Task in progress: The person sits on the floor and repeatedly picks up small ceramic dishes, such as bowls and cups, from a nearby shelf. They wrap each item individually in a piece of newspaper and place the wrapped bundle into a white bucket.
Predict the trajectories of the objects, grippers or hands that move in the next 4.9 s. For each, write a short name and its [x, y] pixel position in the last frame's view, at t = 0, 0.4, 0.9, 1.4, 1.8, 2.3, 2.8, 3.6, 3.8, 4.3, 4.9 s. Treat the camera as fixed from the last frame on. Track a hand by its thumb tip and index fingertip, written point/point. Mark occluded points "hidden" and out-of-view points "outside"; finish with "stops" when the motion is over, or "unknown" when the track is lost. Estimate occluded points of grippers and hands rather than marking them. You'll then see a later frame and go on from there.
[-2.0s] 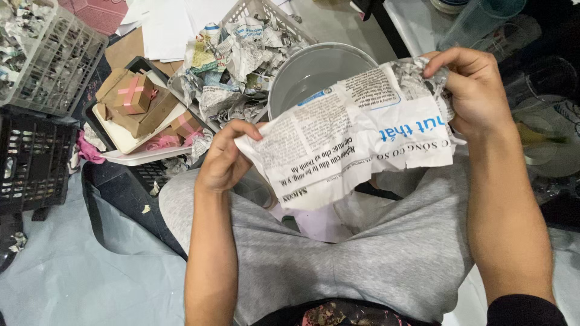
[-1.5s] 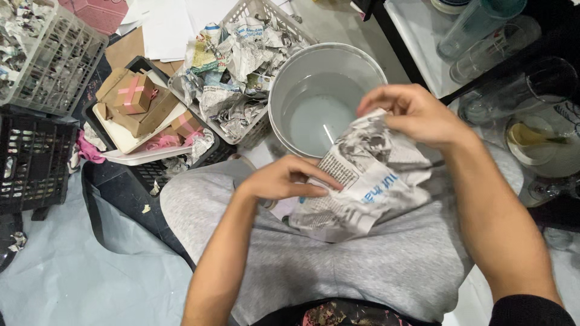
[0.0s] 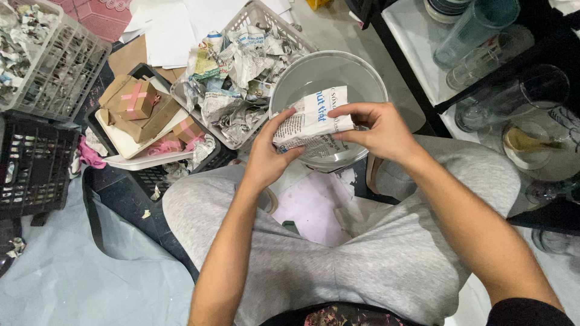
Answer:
newspaper sheet with blue headline: [313, 120] [318, 137] [321, 141] [323, 145] [319, 137] [319, 136] [328, 120] [318, 112] [317, 116] [314, 133] [240, 106]
left hand: [302, 153]/[293, 111] [297, 135]/[295, 124] [305, 147]/[299, 119] [305, 161]/[302, 139] [291, 138]/[299, 127] [303, 143]/[307, 121] [305, 134]/[311, 126] [309, 148]/[298, 111] [312, 144]/[303, 113] [306, 143]/[299, 135] [221, 107]/[216, 102]
right hand: [338, 139]/[330, 115] [342, 128]/[342, 114] [335, 146]/[331, 117] [343, 146]/[334, 134] [342, 148]/[336, 136] [333, 149]/[328, 133] [335, 122]/[346, 97] [316, 151]/[320, 99] [321, 147]/[316, 115] [319, 140]/[318, 120] [256, 107]/[246, 86]

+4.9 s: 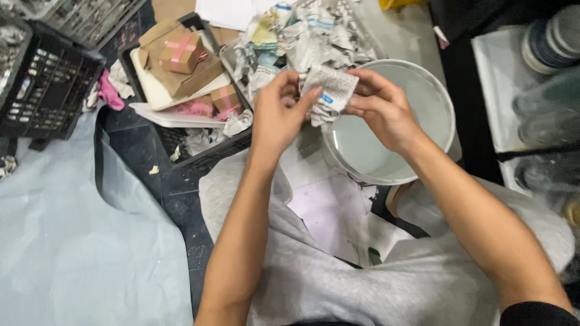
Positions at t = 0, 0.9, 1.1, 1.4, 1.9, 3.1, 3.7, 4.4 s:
newspaper sheet with blue headline: [328, 93] [289, 110] [275, 107] [279, 109] [279, 109] hidden hidden hidden
newspaper sheet with yellow and green panels: hidden hidden hidden hidden hidden outside outside [438, 170]
left hand: [319, 91]/[312, 83] [276, 123]/[289, 74] [280, 130]/[306, 74] [325, 161]/[359, 95] [508, 282]/[550, 225] [576, 316]/outside outside [402, 143]/[426, 144]
right hand: [354, 102]/[349, 76] [275, 130]/[280, 122] [263, 129]/[270, 114] [267, 144]/[265, 124] [406, 162]/[402, 140] outside outside [469, 213]/[465, 188]

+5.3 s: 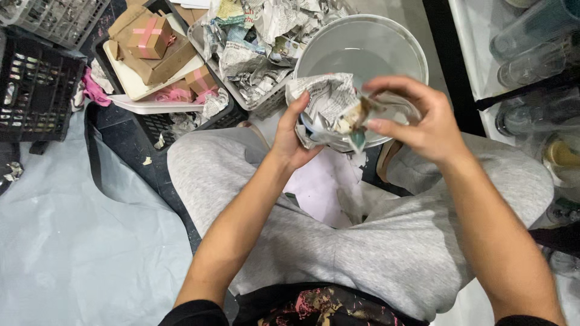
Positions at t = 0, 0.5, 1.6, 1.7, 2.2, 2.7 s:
newspaper sheet with yellow and green panels: [340, 113] [334, 117] [346, 99] [345, 102] [376, 110] [374, 86]
small white bowl with blue rim: hidden [324, 124] [324, 110] [328, 112] [349, 132] [346, 118]
left hand: [304, 91]/[336, 81] [321, 108]/[335, 81] [301, 81]/[331, 82] [304, 81]/[336, 84] [333, 109]/[349, 114] [328, 97]/[348, 100]
right hand: [373, 122]/[376, 86] [358, 143]/[348, 124] [379, 116]/[391, 59] [380, 114]/[370, 89] [409, 83]/[407, 72] [411, 74]/[419, 58]

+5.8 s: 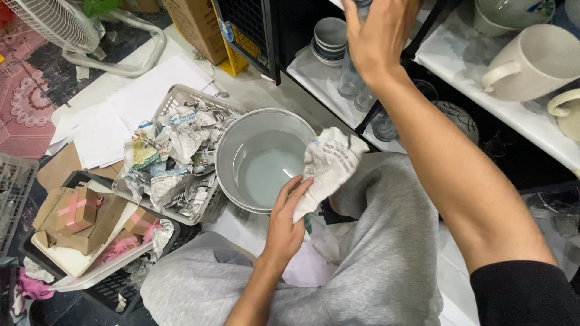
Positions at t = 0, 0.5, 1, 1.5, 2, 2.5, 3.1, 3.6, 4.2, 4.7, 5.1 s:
newspaper sheet with yellow and green panels: [330, 168] [335, 182] [290, 188] [220, 178] [241, 189] [243, 179] [252, 193] [237, 186] [242, 191] [242, 190] [255, 197]
left hand: [298, 215]/[309, 182] [299, 219]/[316, 185] [263, 192]/[265, 176] [214, 199]/[217, 188] [213, 197]/[215, 187] [218, 205]/[210, 187] [190, 204]/[207, 197] [221, 206]/[196, 175] [227, 217]/[212, 181] [223, 199]/[226, 184] [250, 200]/[241, 176]

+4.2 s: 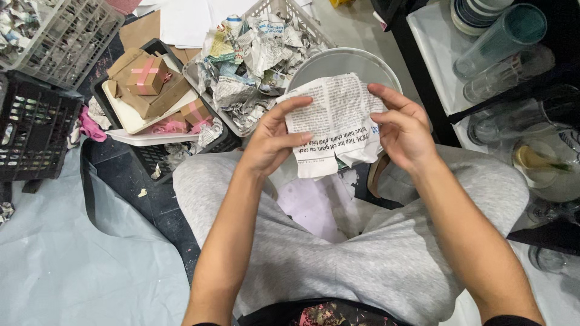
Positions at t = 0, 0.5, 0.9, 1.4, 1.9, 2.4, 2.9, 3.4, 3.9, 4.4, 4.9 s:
newspaper sheet with yellow and green panels: [333, 124] [330, 123] [338, 136] [344, 132] [332, 120] [343, 141] [326, 132] [298, 98] hidden hidden hidden
left hand: [310, 141]/[310, 99] [311, 123]/[319, 109] [336, 136]/[339, 108] [340, 138]/[328, 102] [322, 127]/[306, 90] [310, 122]/[328, 114] [324, 133]/[322, 124] [254, 77]/[252, 64] [213, 60]/[211, 52] [278, 70]/[276, 57] [423, 162]/[425, 157]
right hand: [376, 117]/[370, 88] [367, 119]/[361, 93] [345, 136]/[345, 111] [344, 133]/[347, 116] [346, 126]/[341, 113] [354, 129]/[349, 126] [352, 134]/[340, 115] [318, 99]/[309, 93] [224, 132]/[218, 113] [242, 143]/[239, 133] [389, 186]/[387, 170]

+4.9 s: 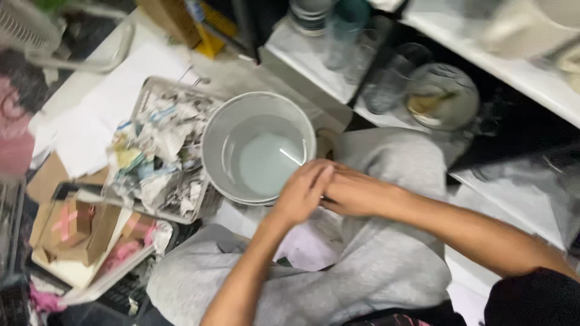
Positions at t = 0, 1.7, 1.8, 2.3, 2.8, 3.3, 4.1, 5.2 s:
tall newspaper-wrapped cup: hidden outside outside [509, 178] [274, 213] [249, 229] [250, 217] [258, 211]
left hand: [329, 172]/[332, 163] outside outside [552, 240]/[521, 141] [287, 228]/[257, 194] [263, 233]/[228, 217] [274, 229]/[229, 203] [246, 221]/[230, 201]
right hand: [319, 203]/[311, 189] outside outside [455, 219]/[475, 167] [291, 251]/[278, 187] [269, 245]/[250, 236] [285, 221]/[271, 225] [308, 207]/[290, 193]

